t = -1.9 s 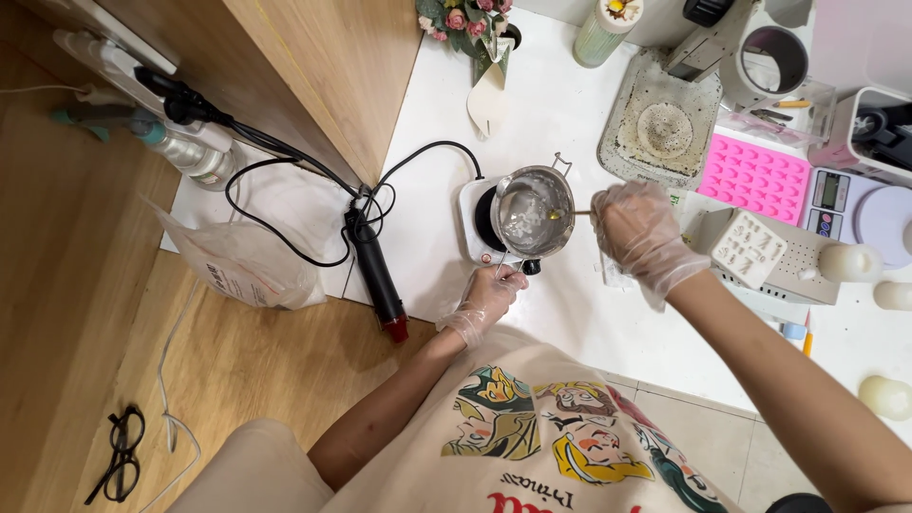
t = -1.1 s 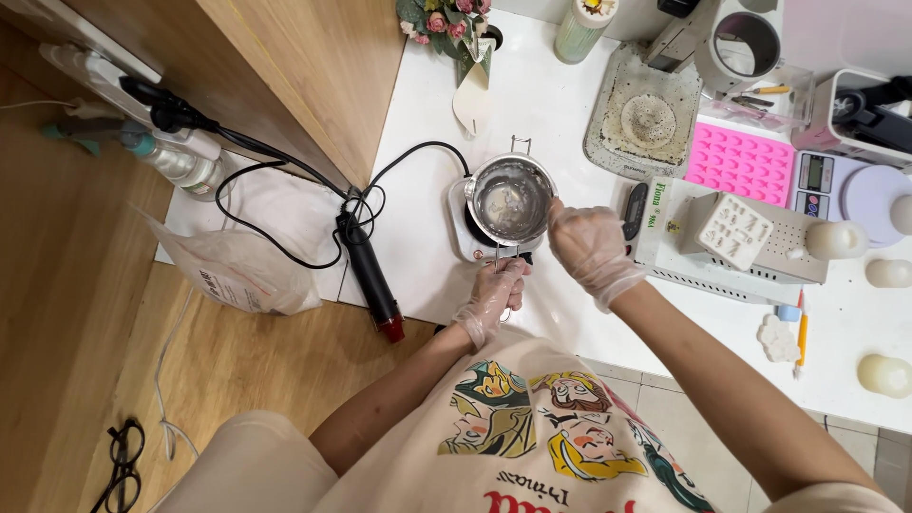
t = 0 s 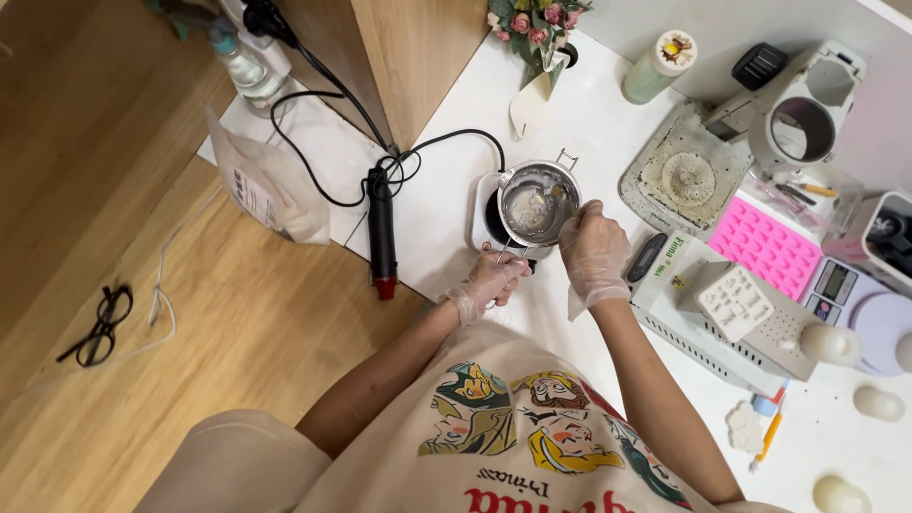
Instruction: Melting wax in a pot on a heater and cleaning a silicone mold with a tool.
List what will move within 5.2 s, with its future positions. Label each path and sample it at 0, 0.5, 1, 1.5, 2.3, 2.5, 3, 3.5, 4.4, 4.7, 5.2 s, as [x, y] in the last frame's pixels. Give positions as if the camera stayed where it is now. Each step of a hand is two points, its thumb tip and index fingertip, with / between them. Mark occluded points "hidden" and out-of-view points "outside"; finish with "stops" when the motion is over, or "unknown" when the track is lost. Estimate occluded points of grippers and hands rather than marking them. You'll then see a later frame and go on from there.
small gold spoon: [569, 204] [568, 203] [570, 202] [563, 198] [556, 189] [556, 189] [553, 186] [554, 188] [548, 192] [547, 195] [559, 208]
left hand: [523, 263]/[523, 275] [522, 265]/[521, 276] [526, 266]/[525, 282] [524, 262]/[517, 280] [518, 260]/[507, 277] [515, 259]/[503, 277] [513, 255]/[498, 274] [514, 256]/[496, 276] [504, 254]/[486, 269] [503, 252]/[485, 268] [506, 263]/[492, 281]
right hand: [579, 218]/[584, 219] [580, 219]/[586, 221] [582, 212]/[587, 215] [581, 206]/[587, 207] [576, 194]/[586, 194] [578, 196]/[586, 194] [569, 190]/[577, 189] [571, 187]/[581, 195] [558, 193]/[567, 192] [556, 199]/[557, 197] [566, 212]/[567, 208]

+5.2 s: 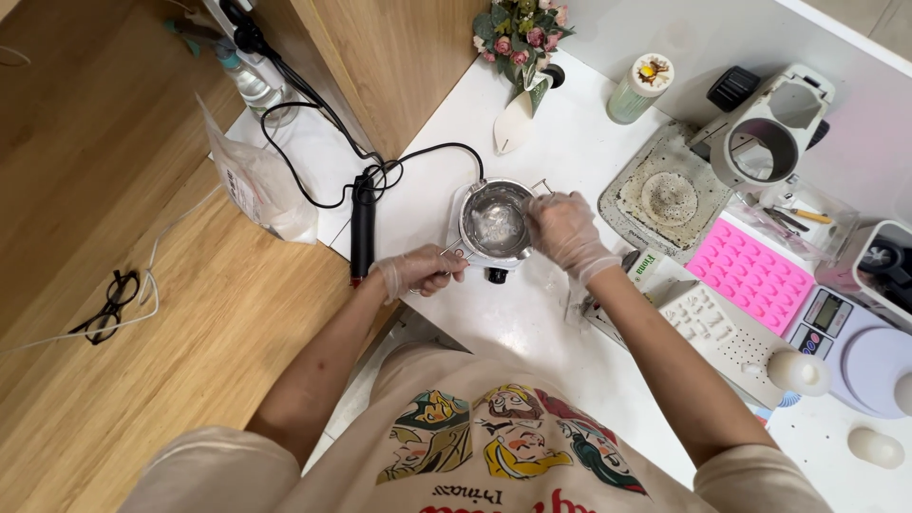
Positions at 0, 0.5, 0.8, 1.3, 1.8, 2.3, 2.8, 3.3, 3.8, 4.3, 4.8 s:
steel melting pot with wire handle: [499, 221] [504, 228] [506, 228] [510, 229] [509, 224] [507, 224] [514, 227] [514, 227] [514, 226] stops
small gold spoon: [523, 214] [526, 247] [524, 251] [538, 244] [538, 246] [541, 212] [542, 238] [538, 251] [546, 222] [555, 229] [545, 239]
left hand: [467, 264]/[454, 281] [466, 291]/[448, 268] [469, 294]/[453, 270] [474, 289]/[460, 281] [475, 287]/[458, 285] [475, 286]/[459, 285] [477, 287]/[463, 284] [477, 286]/[463, 283] [477, 286]/[464, 282] [478, 284]/[466, 272] [482, 280]/[466, 280]
right hand: [529, 218]/[531, 214] [539, 240]/[542, 247] [539, 245]/[542, 244] [549, 233]/[565, 243] [544, 251]/[542, 252] [563, 217]/[582, 229] [566, 237]/[575, 251] [558, 254]/[560, 266] [560, 227]/[571, 238] [570, 232]/[587, 245] [569, 258]/[573, 259]

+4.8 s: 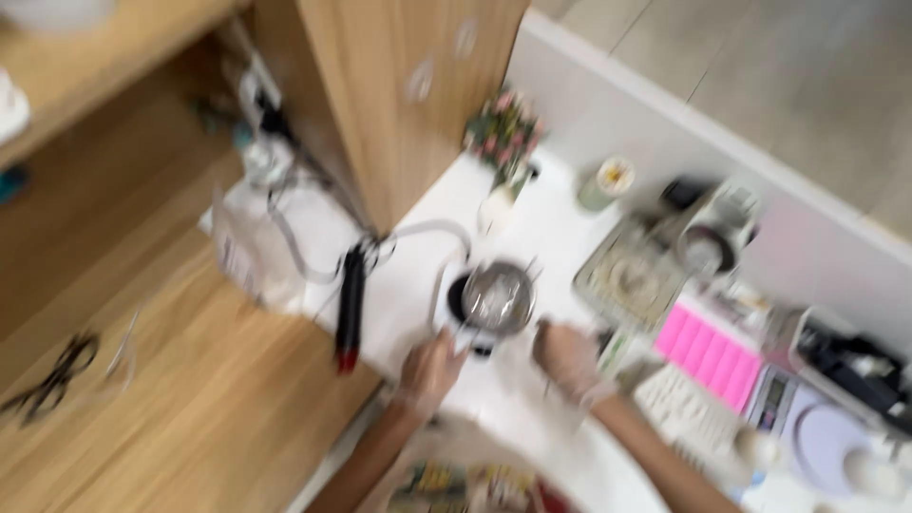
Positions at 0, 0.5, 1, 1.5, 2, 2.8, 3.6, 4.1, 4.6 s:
steel melting pot with wire handle: [499, 296] [482, 303] [487, 309] [499, 300] [500, 299] [494, 296] stops
small gold spoon: [524, 317] [514, 325] [519, 314] [524, 302] [526, 291] [502, 299] [510, 302] stops
left hand: [465, 351]/[449, 351] [449, 355]/[437, 342] [456, 365]/[441, 358] [467, 357]/[452, 354] [464, 355]/[449, 354] [464, 354]/[447, 356] [456, 360]/[437, 326] [478, 355]/[485, 357] [483, 349]/[486, 357]
right hand: [545, 336]/[547, 337] [534, 327]/[537, 328] [523, 320]/[527, 316] [529, 312]/[536, 326] [540, 301]/[557, 319] [509, 307]/[522, 324] [508, 324]/[527, 317] [511, 317]/[521, 330] [509, 311]/[522, 313]

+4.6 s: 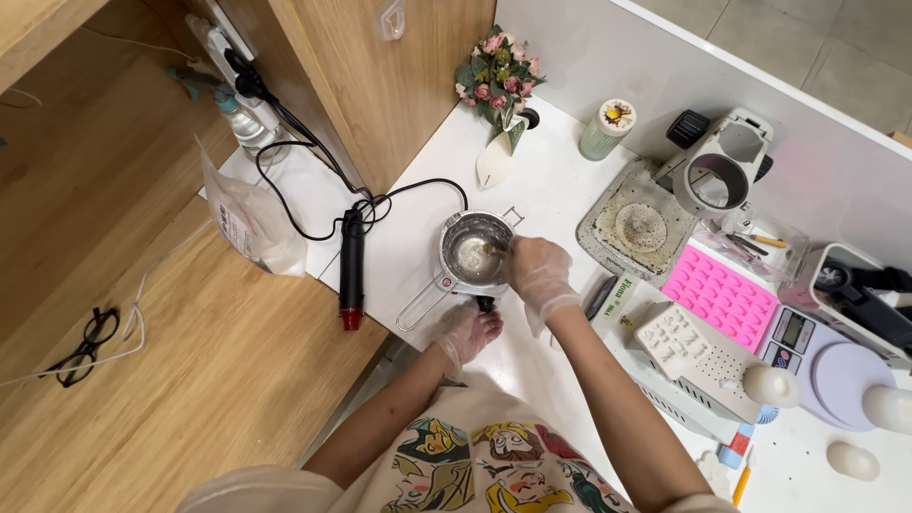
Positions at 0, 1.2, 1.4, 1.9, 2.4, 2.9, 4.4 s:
small gold spoon: [499, 251] [473, 265] [491, 260] [477, 264] [494, 257] [477, 266] [501, 258]
left hand: [486, 301]/[489, 308] [444, 313]/[425, 272] [440, 307]/[424, 272] stops
right hand: [500, 257]/[514, 259] [493, 282]/[504, 289] [497, 277]/[509, 285] [489, 285]/[492, 283] [501, 272]/[511, 278] [494, 287]/[493, 288] [508, 259]/[509, 267]

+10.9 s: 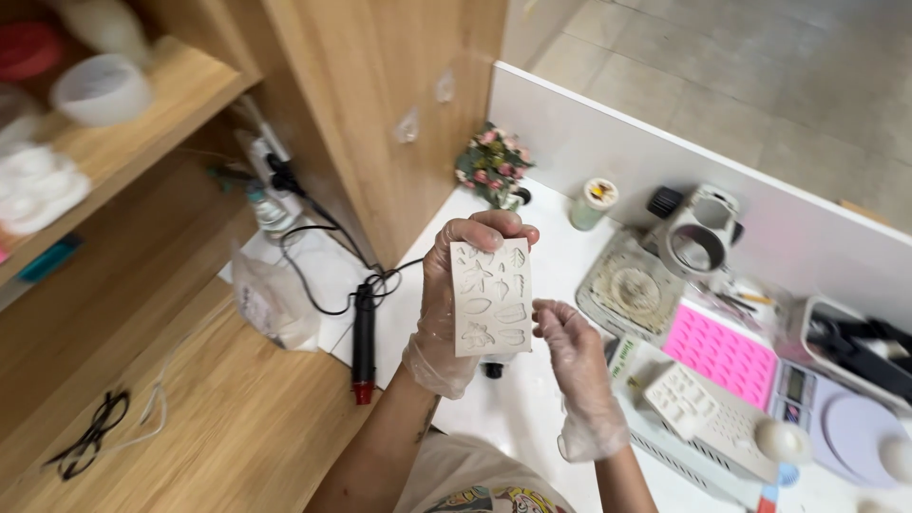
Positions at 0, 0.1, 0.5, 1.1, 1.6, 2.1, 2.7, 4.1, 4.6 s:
flat white silicone mold: [492, 296] [526, 307] [645, 357] [628, 385] [571, 335] [598, 318] [655, 328] outside outside
wooden-handled needle tool: hidden [754, 295] [754, 295] [754, 295] [754, 295] [805, 325] outside outside outside
left hand: [474, 267]/[488, 247] [522, 275]/[526, 259] [614, 275]/[643, 264] [638, 370]/[635, 354] [575, 321]/[557, 309] [599, 306]/[563, 254] [657, 326]/[644, 269] outside outside
right hand: [541, 317]/[534, 307] [579, 324]/[549, 312] [697, 374]/[678, 353] [745, 398]/[740, 370] [763, 316]/[756, 303] [744, 302]/[748, 304] outside outside outside

